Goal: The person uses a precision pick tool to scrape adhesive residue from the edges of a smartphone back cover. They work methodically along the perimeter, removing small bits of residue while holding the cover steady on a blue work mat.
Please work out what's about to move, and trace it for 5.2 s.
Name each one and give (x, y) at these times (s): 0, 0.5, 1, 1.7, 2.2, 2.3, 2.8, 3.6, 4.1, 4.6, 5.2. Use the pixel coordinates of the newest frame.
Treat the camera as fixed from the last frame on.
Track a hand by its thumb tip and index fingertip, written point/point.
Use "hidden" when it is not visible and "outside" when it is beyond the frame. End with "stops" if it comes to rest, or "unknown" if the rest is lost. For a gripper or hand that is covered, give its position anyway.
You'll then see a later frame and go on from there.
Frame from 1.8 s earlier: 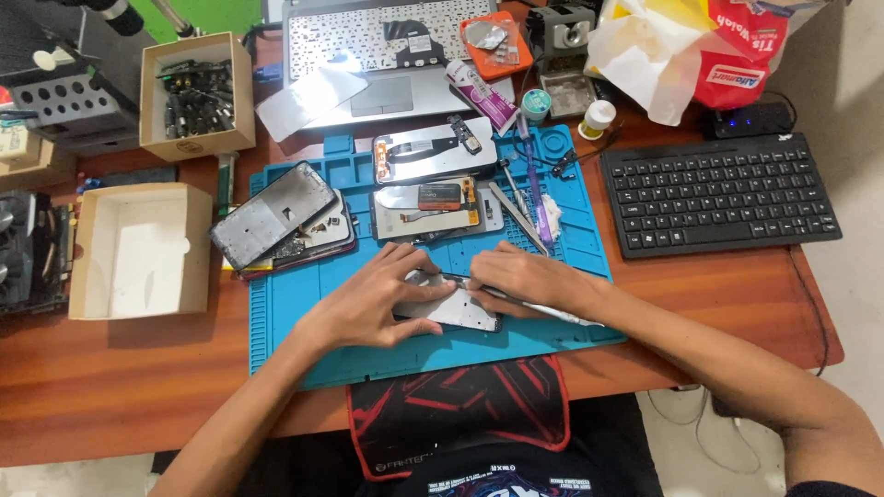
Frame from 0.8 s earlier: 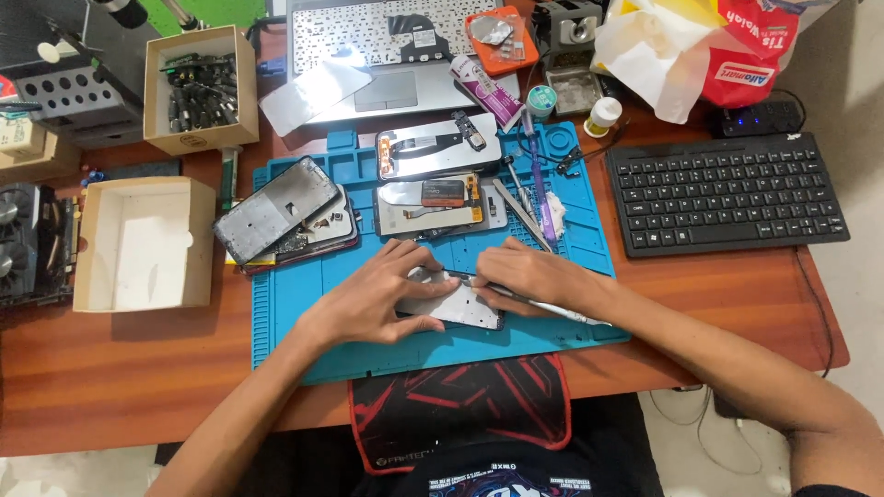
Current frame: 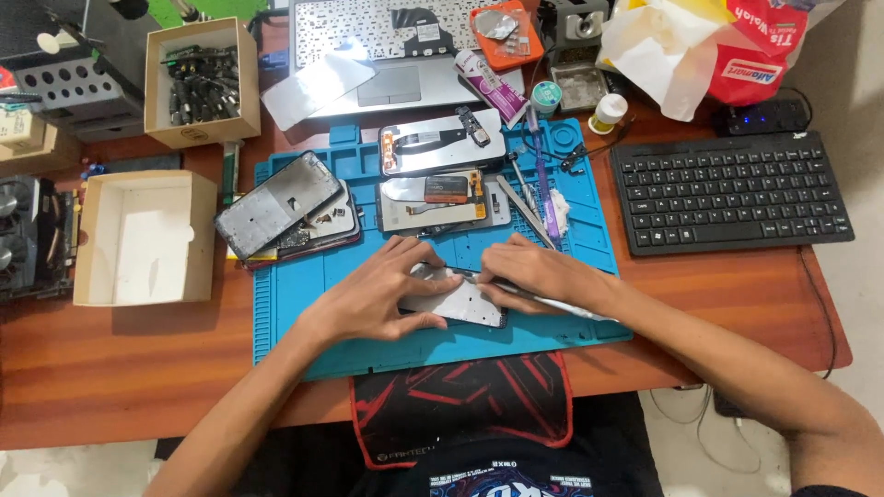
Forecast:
silver precision pick tool: (533, 297) (533, 299) (550, 286) (545, 289) (558, 291) (556, 292) (548, 290) (543, 295) (549, 298) (532, 300) (542, 298)
right hand: (481, 286)/(495, 289) (480, 287)/(495, 289) (500, 277)/(500, 279) (497, 282)/(504, 286) (506, 285)/(515, 288) (506, 284)/(515, 288) (495, 285)/(509, 290) (492, 291)/(503, 292) (500, 293)/(512, 296) (483, 292)/(495, 292) (493, 289)/(507, 292)

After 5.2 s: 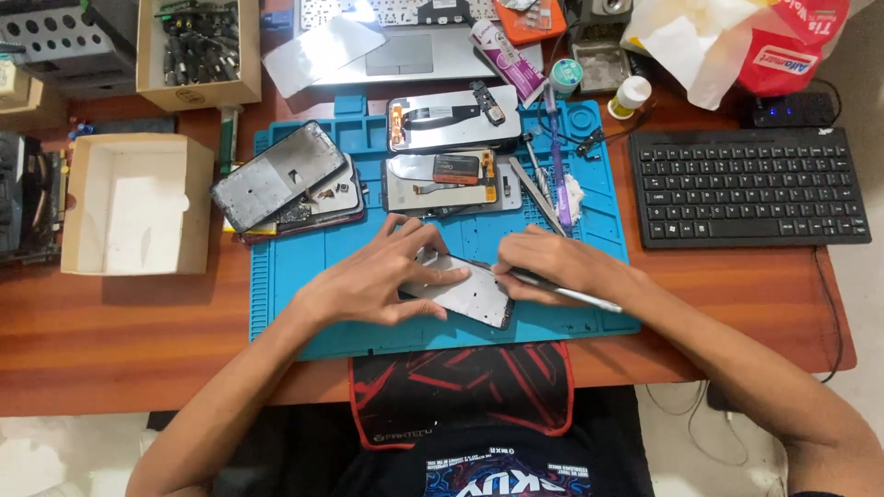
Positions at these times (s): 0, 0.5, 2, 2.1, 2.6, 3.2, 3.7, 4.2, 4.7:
silver precision pick tool: (552, 287) (562, 290) (543, 303) (552, 303) (580, 255) (563, 261) (564, 281) (563, 289) (576, 289)
right hand: (502, 276)/(517, 280) (507, 282)/(520, 284) (492, 287)/(502, 288) (500, 288)/(509, 289) (527, 260)/(527, 255) (510, 270)/(506, 264) (509, 269)/(508, 266) (507, 277)/(511, 278) (521, 279)/(524, 282)

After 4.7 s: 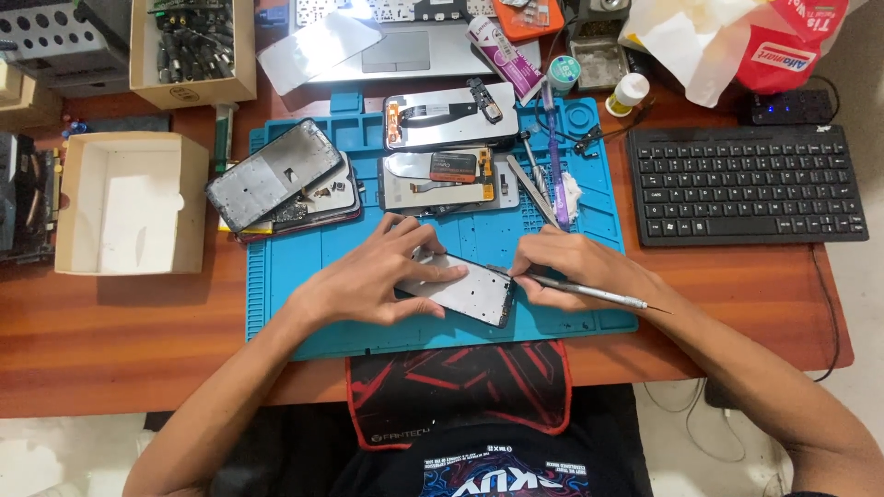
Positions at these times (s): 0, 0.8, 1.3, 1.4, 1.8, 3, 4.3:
silver precision pick tool: (575, 287) (542, 286) (560, 286) (550, 283) (555, 281) (559, 272) (555, 288)
left hand: (448, 320)/(458, 276) (447, 319)/(459, 279) (446, 319)/(458, 278) (447, 315)/(460, 275) (433, 278)/(449, 265) stops
right hand: (519, 277)/(522, 280) (491, 277)/(497, 278) (506, 275)/(517, 278) (500, 275)/(507, 278) (500, 271)/(510, 275) (512, 259)/(508, 255) (505, 280)/(512, 278)

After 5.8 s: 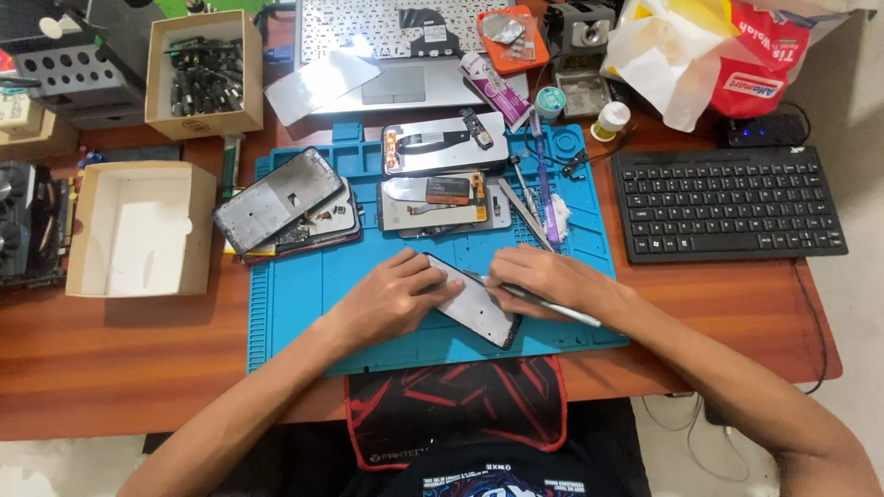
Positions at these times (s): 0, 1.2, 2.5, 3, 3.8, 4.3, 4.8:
right hand: (492, 289)/(501, 292) (495, 290)/(505, 295) (486, 283)/(494, 290) (485, 284)/(495, 292) (501, 299)/(520, 303) (495, 288)/(502, 296) (495, 289)/(507, 297)

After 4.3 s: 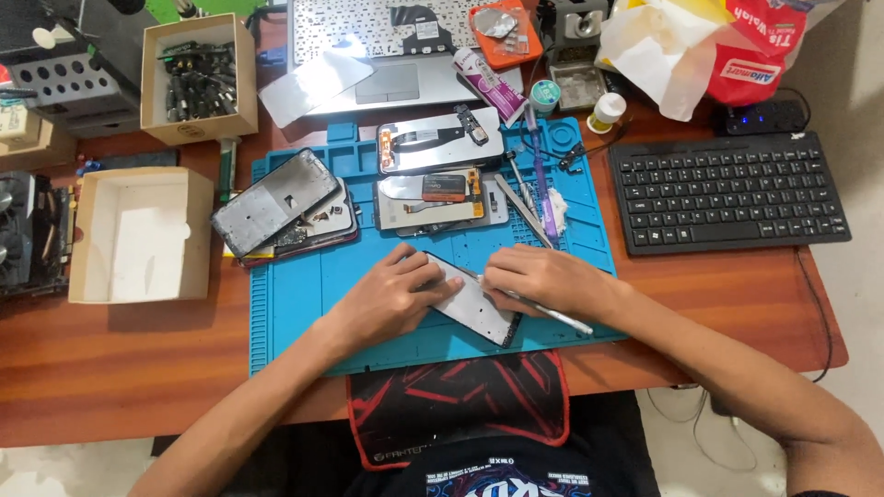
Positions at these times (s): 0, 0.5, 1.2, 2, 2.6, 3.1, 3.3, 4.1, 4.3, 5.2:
silver precision pick tool: (533, 304) (540, 307) (528, 301) (551, 304) (548, 301) (531, 300) (531, 299) (526, 294) (523, 295) (531, 297)
left hand: (445, 295)/(453, 292) (444, 294)/(452, 293) (446, 293)/(449, 294) (436, 284)/(442, 284) (432, 291)/(440, 285) (434, 289)/(441, 285) (434, 287)/(439, 286) (434, 288)/(437, 287) (435, 288)/(438, 286) (448, 286)/(451, 281)
right hand: (492, 285)/(499, 293) (492, 286)/(504, 294) (488, 281)/(493, 290) (501, 292)/(512, 295) (500, 288)/(514, 295) (481, 284)/(497, 287) (482, 285)/(501, 289) (477, 278)/(498, 281) (475, 280)/(489, 282) (482, 280)/(496, 283)

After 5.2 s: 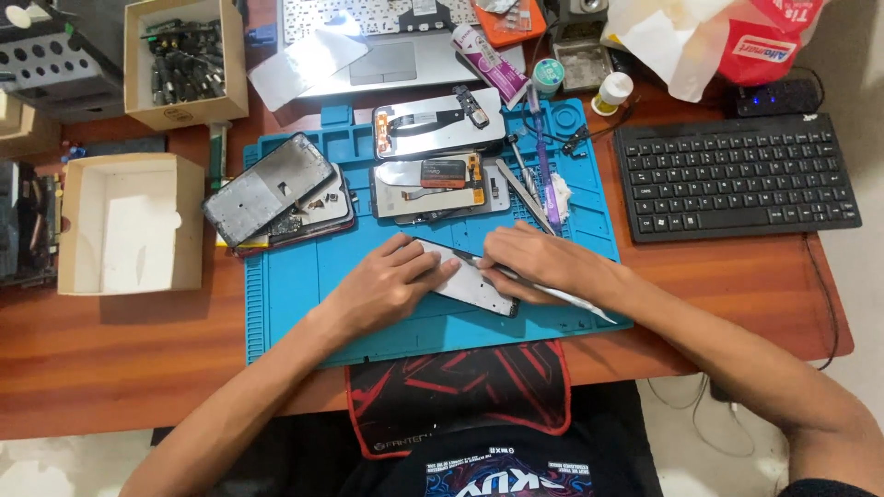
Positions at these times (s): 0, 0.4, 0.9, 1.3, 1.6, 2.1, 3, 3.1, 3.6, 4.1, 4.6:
silver precision pick tool: (533, 286) (530, 285) (540, 290) (554, 293) (547, 290) (551, 288) (528, 285) (521, 282) (540, 289) (544, 290) (555, 290)
right hand: (483, 268)/(498, 271) (477, 268)/(492, 271) (490, 272)/(504, 278) (503, 273)/(516, 281) (498, 272)/(510, 279) (497, 273)/(513, 276) (473, 262)/(495, 266) (473, 266)/(486, 266) (489, 275)/(502, 273) (503, 276)/(512, 276) (507, 275)/(517, 275)

